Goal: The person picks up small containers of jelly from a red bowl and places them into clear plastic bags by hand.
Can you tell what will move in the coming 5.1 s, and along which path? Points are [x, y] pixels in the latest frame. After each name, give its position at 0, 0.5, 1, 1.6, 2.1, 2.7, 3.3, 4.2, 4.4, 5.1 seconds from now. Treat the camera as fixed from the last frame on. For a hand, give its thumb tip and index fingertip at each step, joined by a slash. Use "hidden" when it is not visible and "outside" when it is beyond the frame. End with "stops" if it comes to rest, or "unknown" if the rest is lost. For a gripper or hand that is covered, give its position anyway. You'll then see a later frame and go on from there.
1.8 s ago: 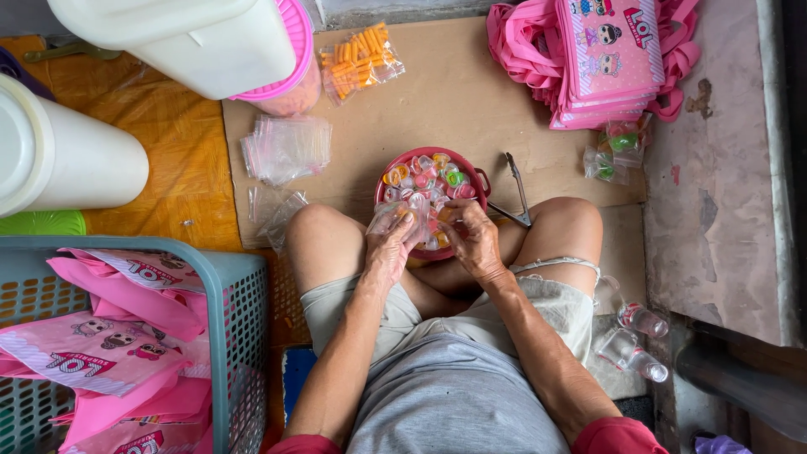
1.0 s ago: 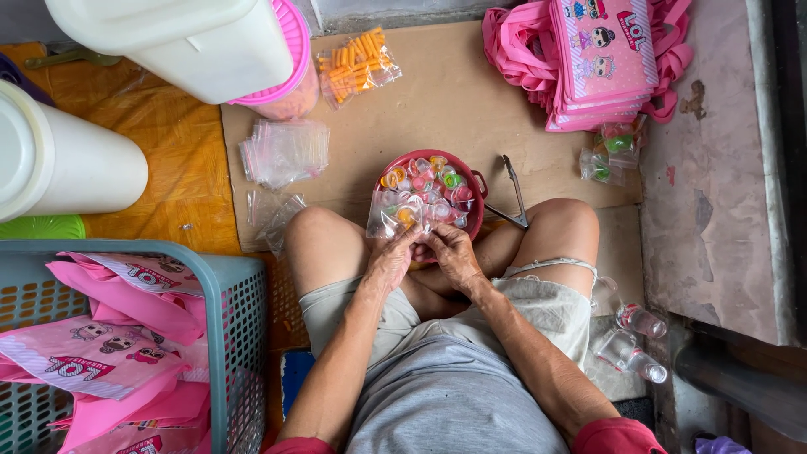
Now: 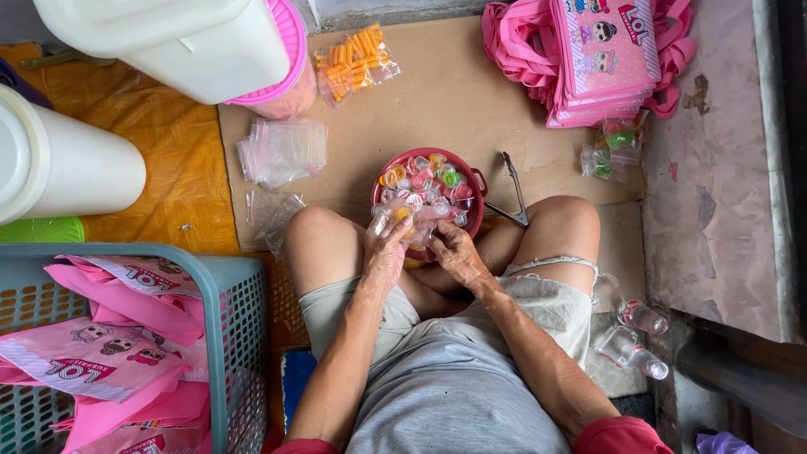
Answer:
orange jelly cup: [402, 214] [402, 217] [402, 220] [396, 218] [402, 217] [396, 216] [390, 217] [378, 218] [382, 217] [389, 217]
right hand: [427, 236]/[419, 236] [424, 228]/[422, 227] [425, 238]/[418, 231] [419, 240]/[422, 238] [425, 239]/[421, 235] [422, 245]/[412, 243] [430, 232]/[423, 228] [439, 228]/[445, 217] [450, 215]/[458, 195] [429, 227]/[434, 210]

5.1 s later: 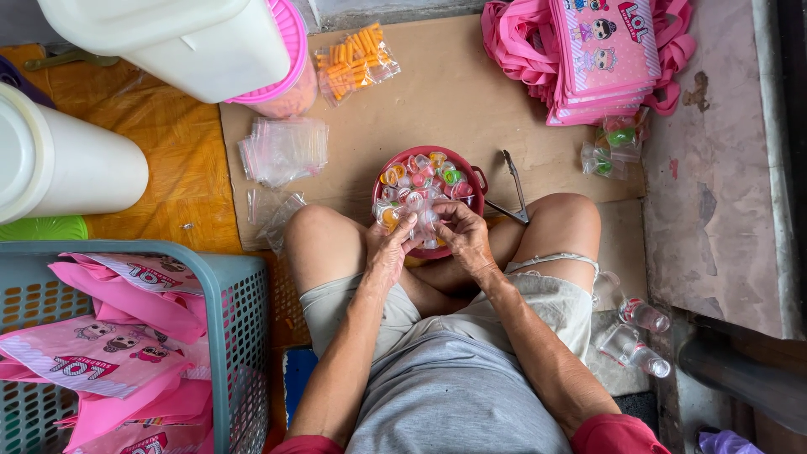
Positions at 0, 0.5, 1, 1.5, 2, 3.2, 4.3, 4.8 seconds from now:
clear plastic zip bag: [410, 219] [406, 220] [399, 214] [400, 215] [403, 215] [408, 217] [411, 215] [429, 229]
orange jelly cup: [390, 217] [385, 218] [377, 213] [378, 214] [380, 214] [386, 215] [391, 212] [417, 249]
right hand: [430, 227]/[435, 210] [432, 227]/[432, 223] [427, 245]/[439, 242] [430, 242]/[439, 233] [430, 255]/[439, 227] [434, 220]/[434, 209] [434, 226]/[432, 222] [448, 216]/[451, 209]

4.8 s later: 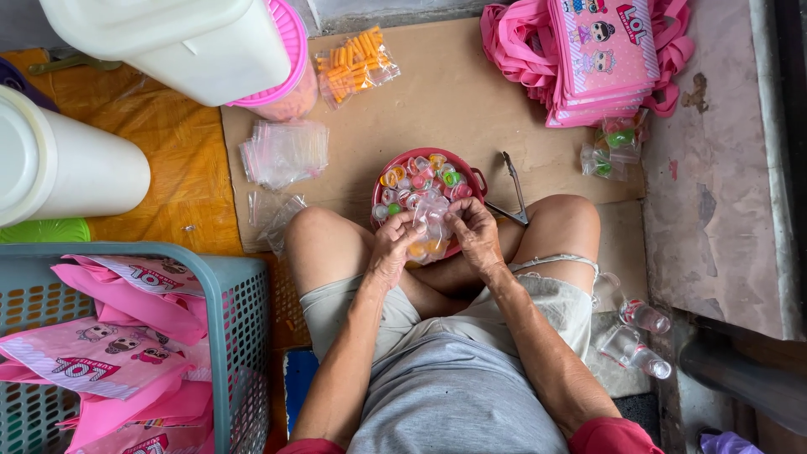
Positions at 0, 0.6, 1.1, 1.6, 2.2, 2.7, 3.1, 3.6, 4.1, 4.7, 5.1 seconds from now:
clear plastic zip bag: [427, 230] [428, 236] [431, 240] [431, 241] [430, 242] [430, 241] [430, 241] [430, 236] [425, 234] [547, 163] [570, 145]
orange jelly cup: [416, 250] [419, 254] [422, 256] [424, 256] [424, 260] [423, 258] [423, 257] [422, 256] [471, 214] [531, 163] [570, 132]
left hand: [424, 224]/[419, 213] [416, 219]/[419, 220] [421, 219]/[423, 221] [426, 221]/[428, 224] [428, 224]/[429, 229] [431, 228]/[428, 227] [418, 228]/[417, 226] [409, 225]/[410, 224] [399, 214]/[406, 220] [393, 209]/[391, 205] [309, 151]/[308, 145]
right hand: [447, 217]/[449, 210] [443, 216]/[451, 209] [443, 217]/[452, 208] [435, 226]/[448, 211] [433, 226]/[446, 213] [436, 226]/[449, 213] [437, 224]/[453, 213] [446, 219]/[462, 212] [423, 237]/[430, 225] [543, 179]/[540, 178] [574, 233]/[574, 224]

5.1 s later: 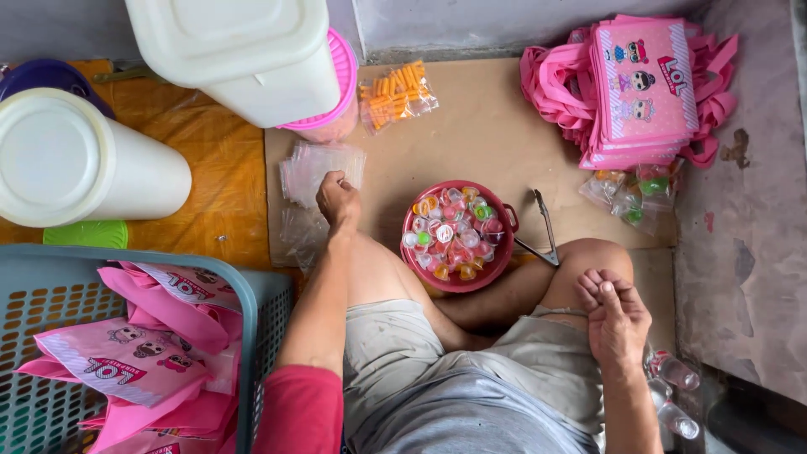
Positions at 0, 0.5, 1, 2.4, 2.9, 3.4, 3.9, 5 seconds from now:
clear plastic zip bag: hidden [323, 178] [431, 272] [429, 272] [415, 265] [416, 266] [418, 267] [415, 261]
left hand: [344, 182]/[344, 176] [324, 188]/[325, 187] [408, 247]/[408, 252] [438, 269]/[436, 260] [425, 249]/[417, 249] [427, 247]/[420, 252] [435, 254]/[420, 250] [429, 251]/[424, 249]
right hand: [608, 285]/[608, 275] [600, 289]/[597, 278] [470, 272]/[470, 244] [450, 270]/[458, 260] [467, 280]/[470, 275] [460, 282]/[461, 277] [442, 277]/[447, 273] [453, 270]/[467, 263]

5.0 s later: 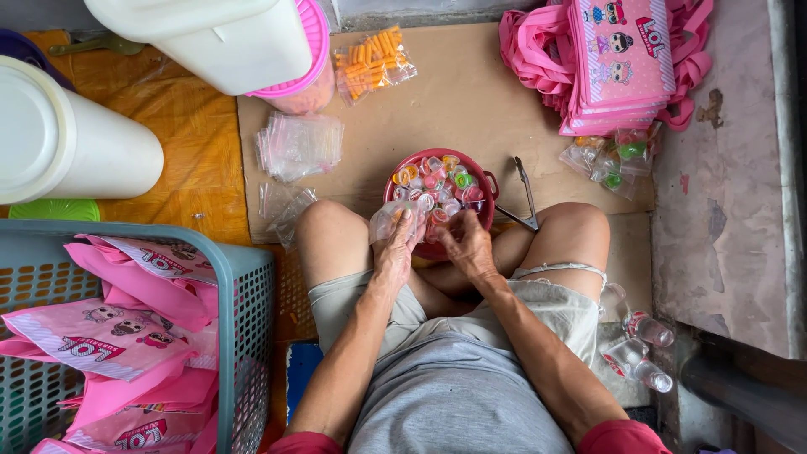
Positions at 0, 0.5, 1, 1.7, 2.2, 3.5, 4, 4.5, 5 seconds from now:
clear plastic zip bag: [397, 223] [407, 222] [416, 221] [410, 220] [407, 219] [407, 220] [411, 222] stops
green jelly cup: [463, 180] [463, 180] [463, 180] [464, 180] [447, 210] [417, 216] [423, 217] [422, 215] [414, 212]
green jelly cup: hidden hidden hidden hidden hidden [445, 198] [449, 228] [429, 231] [425, 230]
left hand: [412, 211]/[407, 212] [417, 214]/[407, 213] [422, 221]/[411, 210] [416, 213]/[408, 208] [411, 210]/[406, 208] [422, 211]/[406, 208] [424, 213]/[409, 209] [429, 220]/[412, 206] [425, 222]/[413, 206]
right hand: [436, 232]/[450, 225] [424, 234]/[429, 226] [436, 237]/[428, 234] [462, 185]/[468, 178] [451, 217]/[450, 220] [448, 201]/[446, 200] [443, 238]/[445, 221] [436, 236]/[438, 228] [432, 237]/[429, 229]

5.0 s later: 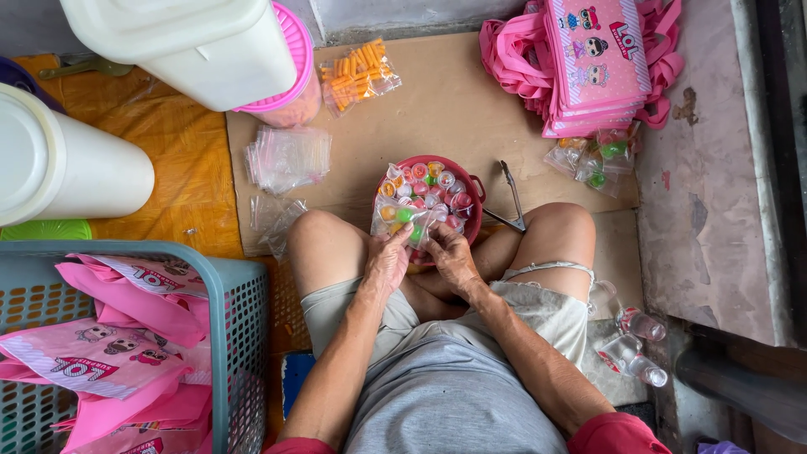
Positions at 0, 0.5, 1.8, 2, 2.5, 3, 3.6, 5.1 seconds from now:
clear plastic zip bag: [403, 222] [405, 222] [412, 217] [419, 220] [429, 246] stops
orange jelly cup: [387, 213] [389, 208] [392, 218] [399, 228] [419, 262] stops
green jelly cup: [403, 216] [407, 214] [411, 214] [419, 220] [423, 248] stops
green jelly cup: [415, 233] [415, 232] [424, 225] [436, 225] [438, 243] [431, 243] [436, 249] [436, 247]
left hand: [415, 225]/[403, 210] [415, 227]/[405, 213] [414, 224]/[406, 215] [431, 233]/[418, 225] [420, 227]/[425, 236] [418, 223]/[420, 233] [422, 227]/[423, 234] [427, 226]/[430, 238]
right hand: [422, 240]/[419, 232] [426, 241]/[415, 241] [430, 228]/[439, 225] [447, 221]/[453, 217] [448, 227]/[454, 215] [437, 231]/[449, 216] stops

